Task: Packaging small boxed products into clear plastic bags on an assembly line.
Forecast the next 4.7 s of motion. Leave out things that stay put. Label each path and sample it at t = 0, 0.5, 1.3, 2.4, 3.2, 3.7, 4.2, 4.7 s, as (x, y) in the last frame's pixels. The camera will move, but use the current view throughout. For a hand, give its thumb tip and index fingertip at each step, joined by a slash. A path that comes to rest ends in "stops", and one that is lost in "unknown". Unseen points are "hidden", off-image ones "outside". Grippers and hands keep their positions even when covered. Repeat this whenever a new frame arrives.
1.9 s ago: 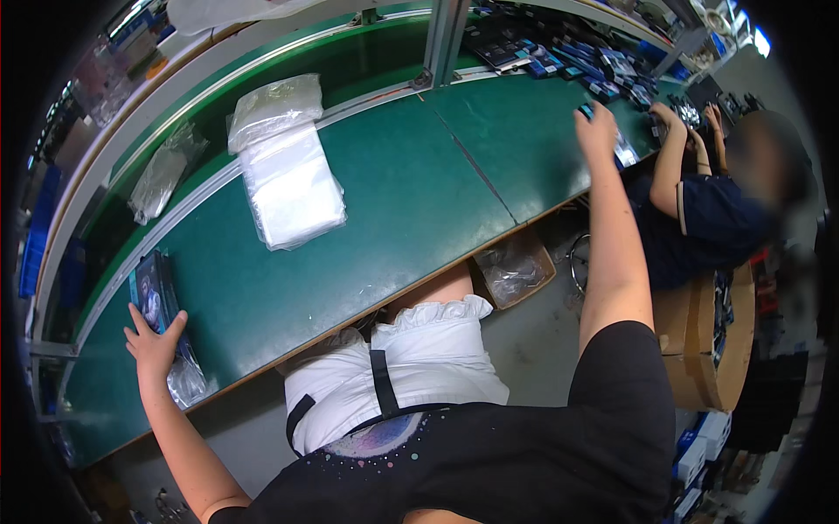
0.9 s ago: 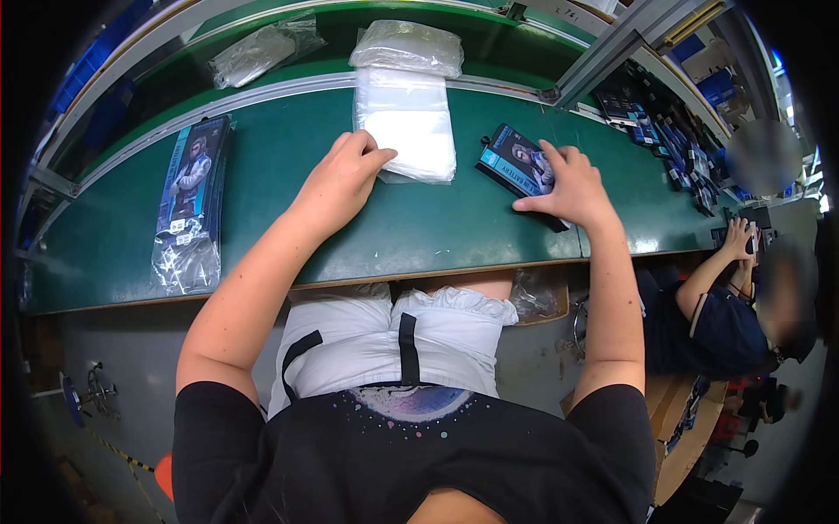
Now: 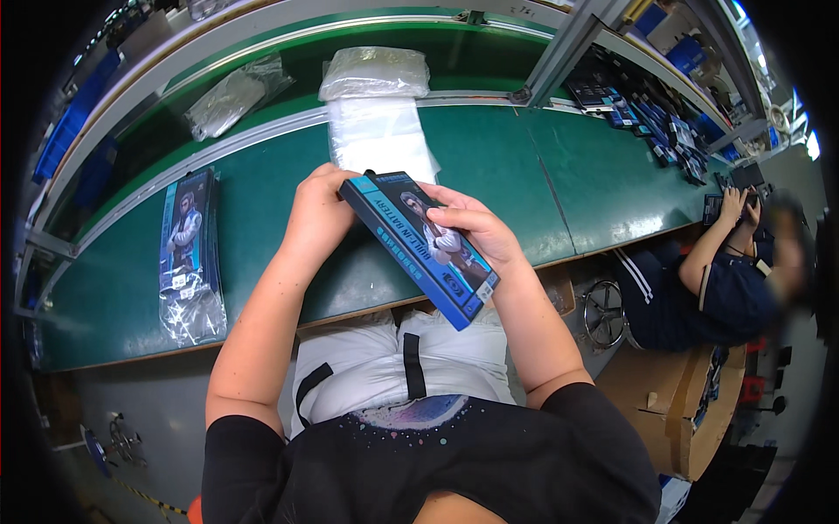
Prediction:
blue battery box: (419, 246) (416, 248) (345, 229) (191, 217) (184, 217) stops
blue battery box: hidden hidden hidden (668, 205) (526, 183) (527, 208) (424, 262) (430, 255)
clear plastic bag: (380, 141) (382, 144) (332, 206) (193, 243) (185, 246) stops
left hand: (360, 198)/(366, 184) (356, 199)/(367, 183) (317, 188)/(338, 183) (196, 248)/(185, 209) (347, 213)/(361, 191) (372, 201)/(379, 187) (364, 208)/(373, 193) (363, 203)/(374, 186)
right hand: (437, 217)/(407, 193) (428, 224)/(429, 191) (398, 309)/(403, 206) (578, 167)/(580, 159) (529, 215)/(548, 201) (539, 194)/(509, 178) (436, 223)/(413, 198) (442, 219)/(436, 191)

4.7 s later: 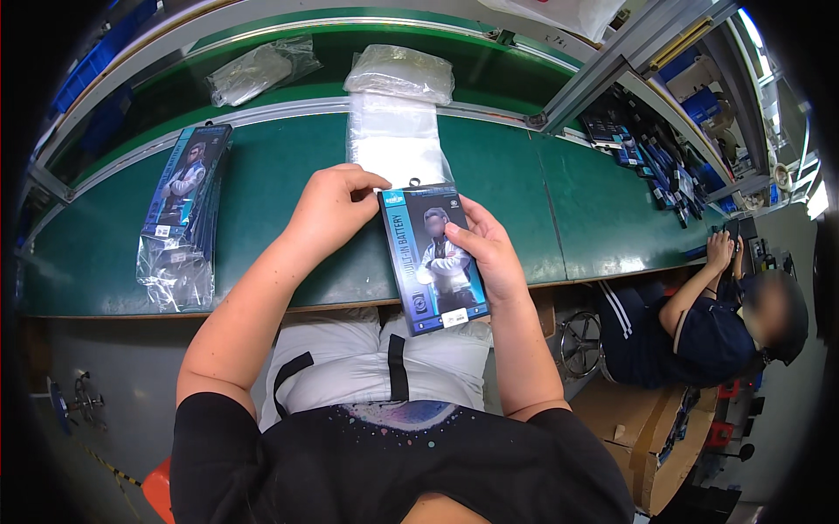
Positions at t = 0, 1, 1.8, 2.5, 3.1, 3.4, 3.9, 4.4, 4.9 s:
blue battery box: (433, 258) (462, 141) (169, 116) (170, 171) stops
blue battery box: hidden (669, 247) (669, 247) (610, 220) (534, 232) (555, 238) (445, 263) (436, 243) (432, 234)
clear plastic bag: (397, 147) (456, 172) (165, 128) (165, 199) stops
left hand: (372, 197)/(385, 183) (444, 252)/(463, 243) (170, 165)/(160, 123) (296, 184)/(300, 164) (371, 194)/(387, 184) (364, 189)/(380, 178) (378, 176)/(383, 164) (372, 175)/(375, 167) (357, 175)/(363, 164)
right hand: (447, 225)/(443, 198) (469, 248)/(506, 178) (545, 194)/(560, 177) (594, 227)/(605, 225) (515, 228)/(549, 191) (578, 206)/(516, 194) (455, 220)/(427, 189) (441, 206)/(414, 183) (437, 201)/(425, 180)

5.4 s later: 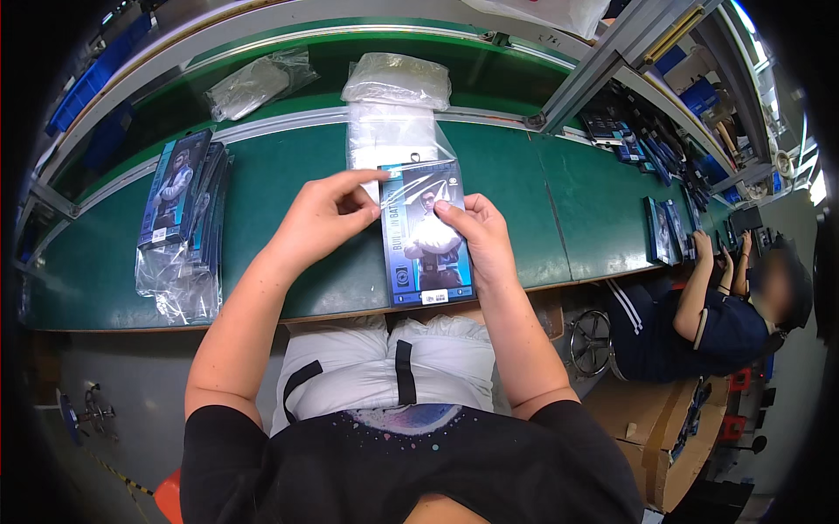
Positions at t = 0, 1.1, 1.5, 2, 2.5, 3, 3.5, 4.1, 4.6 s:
blue battery box: (426, 233) (470, 240) (414, 220) (421, 257) (416, 274) (393, 294) (337, 183) (350, 180) (111, 168)
clear plastic bag: (404, 177) (465, 240) (402, 239) (405, 266) (396, 284) (376, 299) (339, 209) (351, 211) (111, 188)
left hand: (375, 205)/(381, 185) (405, 214)/(441, 238) (358, 222)/(394, 222) (358, 239)/(388, 242) (342, 263)/(380, 261) (317, 288)/(363, 260) (290, 222)/(320, 203) (300, 217)/(334, 193) (126, 211)/(106, 174)
right hand: (443, 204)/(449, 203) (429, 278)/(413, 261) (555, 191)/(547, 183) (515, 191)/(495, 210) (515, 198)/(511, 219) (488, 250)/(490, 266) (470, 236)/(433, 263) (364, 332)/(366, 334) outside

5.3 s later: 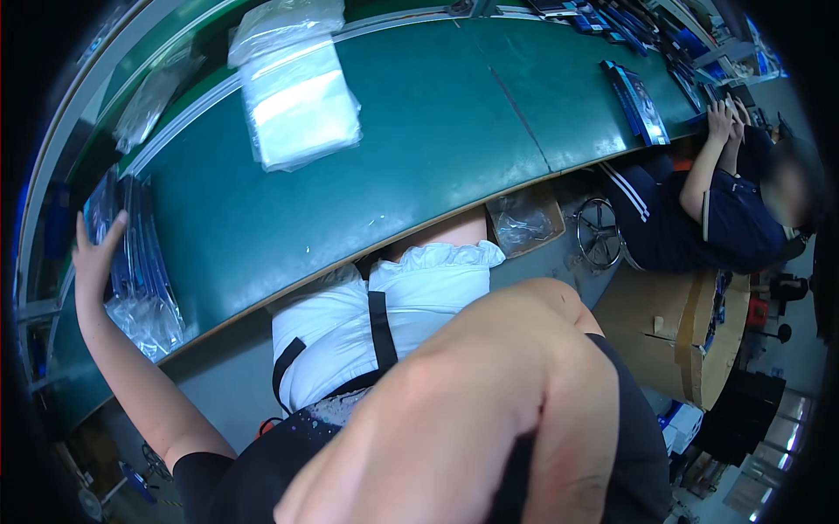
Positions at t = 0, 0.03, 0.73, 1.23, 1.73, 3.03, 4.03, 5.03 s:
blue battery box: (102, 216) (101, 222) (96, 249) stops
blue battery box: (640, 103) (640, 103) (627, 96) (468, 84) (463, 126) (355, 200) (429, 177) (46, 244)
blue battery box: (623, 105) (623, 105) (613, 100) (435, 95) (414, 90) stops
clear plastic bag: (109, 242) (108, 248) (105, 274) stops
clear plastic bag: hidden hidden hidden (293, 103) (293, 103) (276, 101) (417, 199) (57, 261)
left hand: (112, 218)/(77, 213) (114, 225)/(80, 220) (206, 191)/(190, 143) (272, 168)/(281, 151) (281, 150)/(288, 129) (270, 172)/(275, 150) (323, 233)/(374, 194) (68, 305)/(39, 269)
right hand: outside outside (614, 107)/(650, 102) (477, 134)/(512, 64) (484, 103)/(416, 123) (359, 154)/(362, 142) (459, 161)/(457, 130) (461, 89)/(470, 87)

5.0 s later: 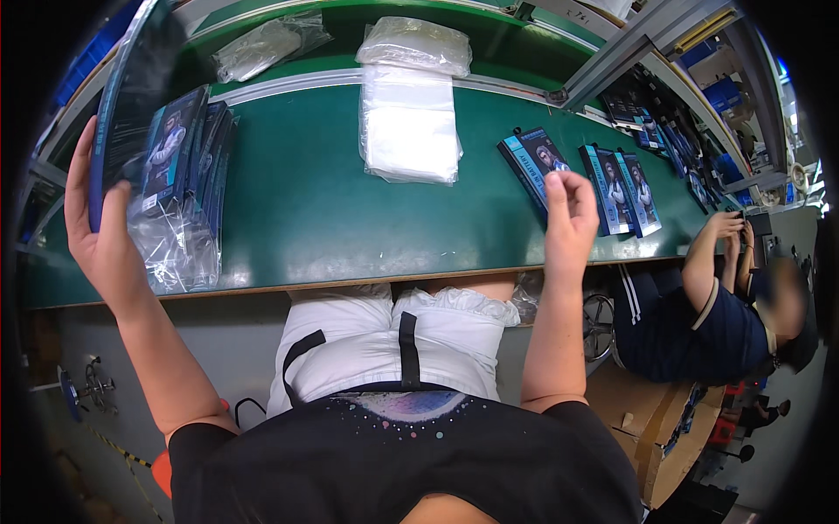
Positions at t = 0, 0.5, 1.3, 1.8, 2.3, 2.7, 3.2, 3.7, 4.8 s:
blue battery box: (131, 105) (176, 131) (163, 147) (163, 147) (163, 147) (163, 147) (163, 147) (163, 147) hidden
blue battery box: (537, 170) (556, 173) (555, 208) (437, 228) (444, 216) (438, 212) (416, 170) (490, 232) (239, 159)
clear plastic bag: (132, 131) (167, 157) (156, 178) (156, 178) (156, 178) (156, 178) (156, 178) (156, 178) hidden
clear plastic bag: hidden (411, 125) (411, 125) (409, 109) (410, 110) (417, 135) (406, 145) (478, 232) (221, 197)
left hand: (121, 181)/(108, 123) (182, 158)/(172, 124) (388, 159)/(401, 142) (390, 153)/(396, 145) (384, 159)/(396, 146) (393, 153)/(390, 142) (412, 156)/(432, 153) (418, 194)/(459, 223) (189, 143)/(194, 73)
right hand: (550, 175)/(554, 175) (541, 198)/(582, 165) (582, 201)/(523, 182) (454, 195)/(428, 162) (457, 190)/(463, 163) (462, 192)/(469, 190) (446, 246)/(489, 150) (438, 282)/(415, 237) (528, 189)/(520, 207)

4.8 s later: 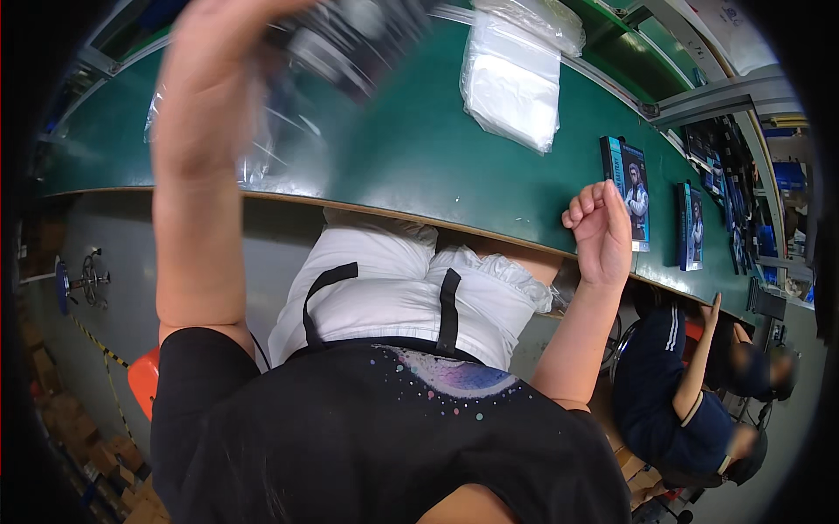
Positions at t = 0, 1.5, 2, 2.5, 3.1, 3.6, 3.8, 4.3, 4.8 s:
blue battery box: (354, 37) (235, 13) stops
blue battery box: (629, 193) (587, 205) (524, 194) (516, 192) (515, 188) (496, 192) (508, 138) (581, 213) (498, 195)
clear plastic bag: (321, 68) (216, 44) stops
clear plastic bag: (511, 83) (526, 77) (521, 65) (523, 64) (532, 63) (516, 84) (495, 80) (583, 216) (485, 199)
left hand: outside (496, 97)/(512, 87) (481, 98)/(480, 92) (483, 89)/(486, 82) (480, 111)/(494, 107) (502, 109)/(511, 114) (508, 95)/(524, 102) (547, 188)/(559, 192) (447, 184)/(484, 152)
right hand: (613, 183)/(600, 198) (611, 186)/(564, 158) (553, 160)/(534, 130) (542, 160)/(526, 125) (544, 158)/(542, 146) (534, 179)/(524, 169) (522, 232)/(573, 136) (517, 251)/(506, 234) (599, 187)/(597, 176)

